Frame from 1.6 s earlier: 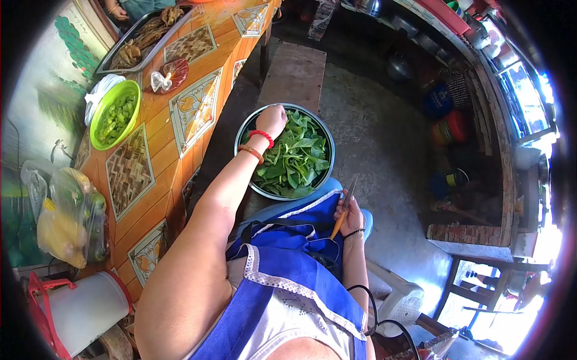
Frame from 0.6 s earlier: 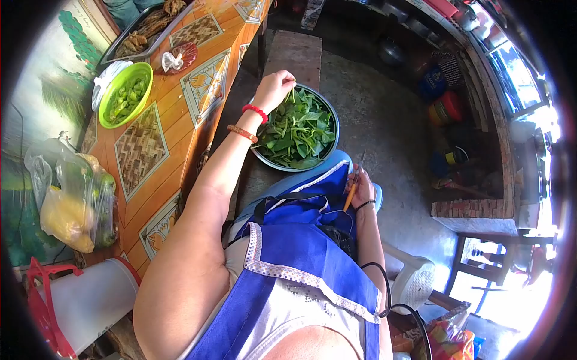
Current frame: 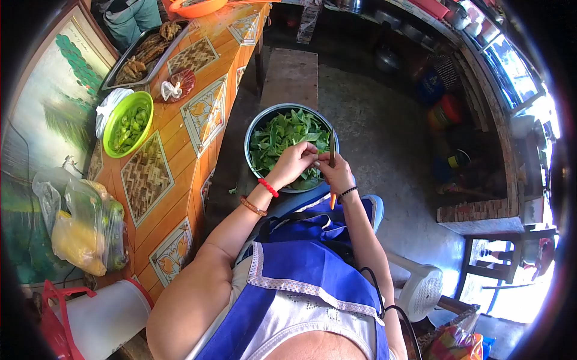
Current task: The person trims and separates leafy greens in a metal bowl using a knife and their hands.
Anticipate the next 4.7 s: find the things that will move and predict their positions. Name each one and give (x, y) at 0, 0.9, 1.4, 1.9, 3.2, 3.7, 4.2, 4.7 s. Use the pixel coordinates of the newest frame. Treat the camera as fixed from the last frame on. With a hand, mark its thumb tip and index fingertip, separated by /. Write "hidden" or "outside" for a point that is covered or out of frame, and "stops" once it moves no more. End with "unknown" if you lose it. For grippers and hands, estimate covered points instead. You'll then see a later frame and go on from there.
orange-handled knife: (333, 166) (327, 170) (338, 186) (336, 186) (334, 190) stops
left hand: (315, 156)/(316, 152) (292, 117)/(295, 116) (288, 126)/(290, 119) (306, 141)/(306, 128) (282, 128)/(283, 119) (288, 132)/(289, 114) (304, 162)/(307, 159) (304, 154)/(304, 150)
right hand: (315, 163)/(319, 159) (313, 154)/(312, 150) (328, 173)/(326, 169) (327, 173)/(324, 169) (329, 178)/(326, 174) stops

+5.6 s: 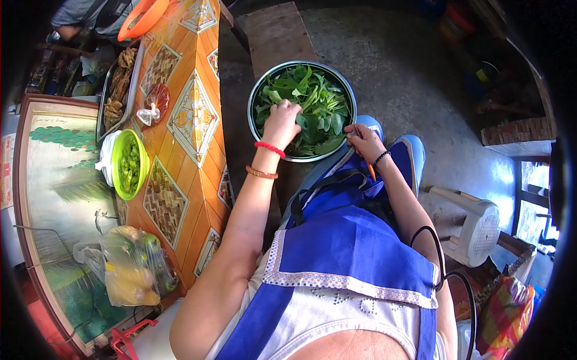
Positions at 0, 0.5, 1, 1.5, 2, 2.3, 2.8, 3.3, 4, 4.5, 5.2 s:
orange-handled knife: (364, 148) (364, 149) (364, 148) (365, 149) (344, 133) (333, 137) (335, 138) (350, 130) (336, 143) (326, 138) (324, 139)
green stem with small leaves: hidden hidden hidden hidden (315, 116) (314, 109) (318, 114) (329, 121) (304, 120) stops
left hand: (296, 128)/(298, 112) (298, 98)/(290, 82) (277, 112)/(278, 110) (282, 142)/(282, 139) (309, 122)/(314, 119) (310, 115)/(313, 110) (314, 120)/(316, 107) (325, 126)/(326, 115) (295, 111)/(297, 114) (298, 110)/(298, 105) (300, 111)/(301, 106)
right hand: (349, 136)/(346, 131) (350, 137)/(346, 131) (350, 136)/(347, 131) (351, 135)/(347, 130) (342, 130)/(336, 120) (332, 136)/(326, 118) (334, 138)/(326, 119) (337, 127)/(332, 120) (316, 137)/(321, 129) (320, 134)/(314, 119) (319, 137)/(312, 118)

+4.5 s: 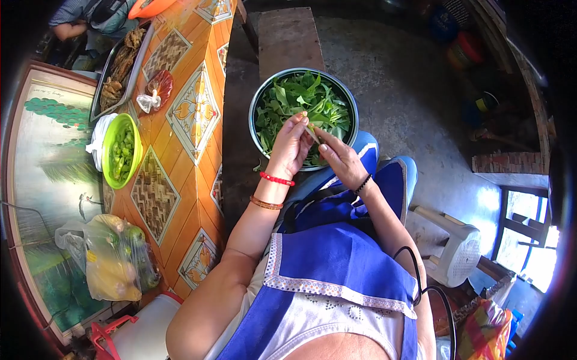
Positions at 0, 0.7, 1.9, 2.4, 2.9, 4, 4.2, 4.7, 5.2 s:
orange-handled knife: (328, 151) (326, 152) (327, 151) (328, 153) (331, 150) (336, 153) (335, 152) (333, 148) (337, 144)
green stem with small leaves: (310, 127) (310, 128) (311, 130) (312, 131) (316, 131) (318, 136) (316, 137) (305, 113) hidden
left hand: (304, 119)/(304, 114) (305, 121)/(307, 115) (303, 121)/(307, 118) (304, 121)/(307, 119) (307, 126)/(309, 121) (313, 136)/(318, 138) (312, 141)/(315, 145) (303, 123)/(300, 119) (262, 136)/(259, 135)
right hand: (323, 147)/(318, 131) (321, 150)/(317, 129) (323, 151)/(317, 132) (326, 151)/(320, 131) (327, 149)/(321, 131) (329, 150)/(323, 130) (327, 149)/(322, 130) (329, 148)/(329, 135) (334, 147)/(335, 135)

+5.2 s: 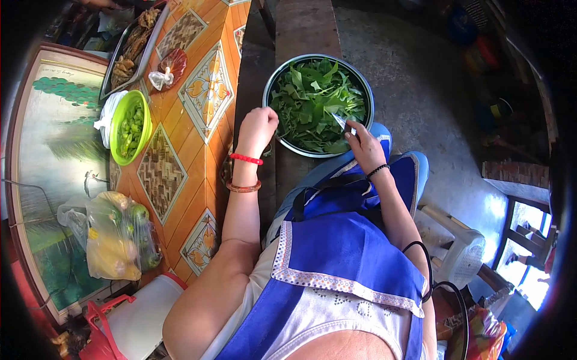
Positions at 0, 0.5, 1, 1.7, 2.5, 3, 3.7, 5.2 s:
short green stem: hidden hidden hidden hidden (312, 114) (335, 131) (337, 120) (333, 116)
left hand: (275, 119)/(273, 118) (286, 136)/(283, 134) (283, 96)/(280, 92) (306, 137)/(304, 130) (311, 115)/(310, 111) (334, 135)/(332, 130) (331, 116)/(331, 114) (325, 112)/(329, 105)
right hand: (349, 135)/(349, 123) (350, 136)/(352, 125) (348, 137)/(350, 126) (347, 138)/(350, 128) (350, 131)/(350, 124) (344, 135)/(347, 127) (347, 132)/(347, 116) (341, 139)/(336, 121)

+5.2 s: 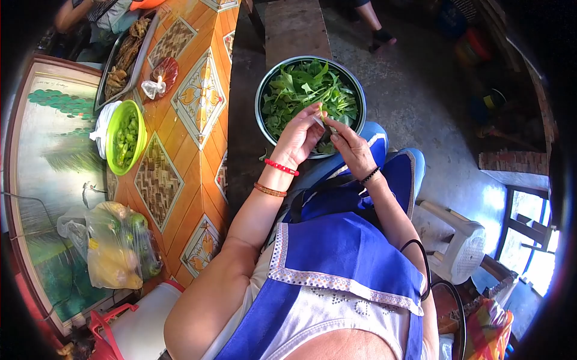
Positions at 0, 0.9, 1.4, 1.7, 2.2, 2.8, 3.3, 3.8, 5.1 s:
short green stem: (325, 116) (323, 118) (323, 119) (326, 123) (328, 133) hidden hidden hidden hidden
left hand: (317, 112)/(320, 106) (318, 118)/(321, 108) (317, 118)/(321, 108) (319, 119)/(323, 110) (322, 124)/(328, 115) (299, 93)/(299, 86) (304, 145)/(306, 145) (299, 141)/(300, 143) (302, 92)/(304, 96)
right hand: (334, 138)/(328, 121) (335, 137)/(329, 119) (334, 137)/(327, 119) (337, 136)/(330, 120) (339, 136)/(333, 119) (331, 139)/(338, 124) (337, 138)/(343, 131) stops

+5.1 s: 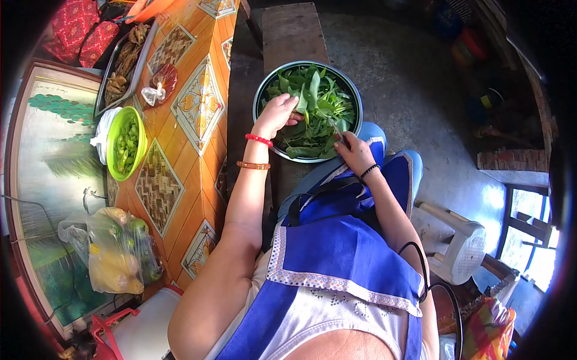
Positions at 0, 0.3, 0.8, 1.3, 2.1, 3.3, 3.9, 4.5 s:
orange-handled knife: (344, 142) (343, 141) (343, 141) (344, 140) (343, 138) (345, 138) (344, 138) (328, 143)
green stem with pointed leaves: hidden hidden hidden hidden hidden (323, 111) (289, 106) (314, 124)
left hand: (300, 98)/(302, 102) (291, 85)/(295, 97) (294, 93)/(291, 94) (314, 111)/(307, 106) (311, 112)/(306, 108) (317, 119)/(314, 114) (293, 109)/(293, 108) (309, 117)/(311, 110)
right hand: (336, 145)/(340, 137) (335, 145)/(339, 137) (335, 146)/(340, 138) (335, 145)/(339, 135) (337, 141)/(340, 132) (334, 141)/(336, 132) (331, 130)/(333, 131) (327, 140)/(322, 125)

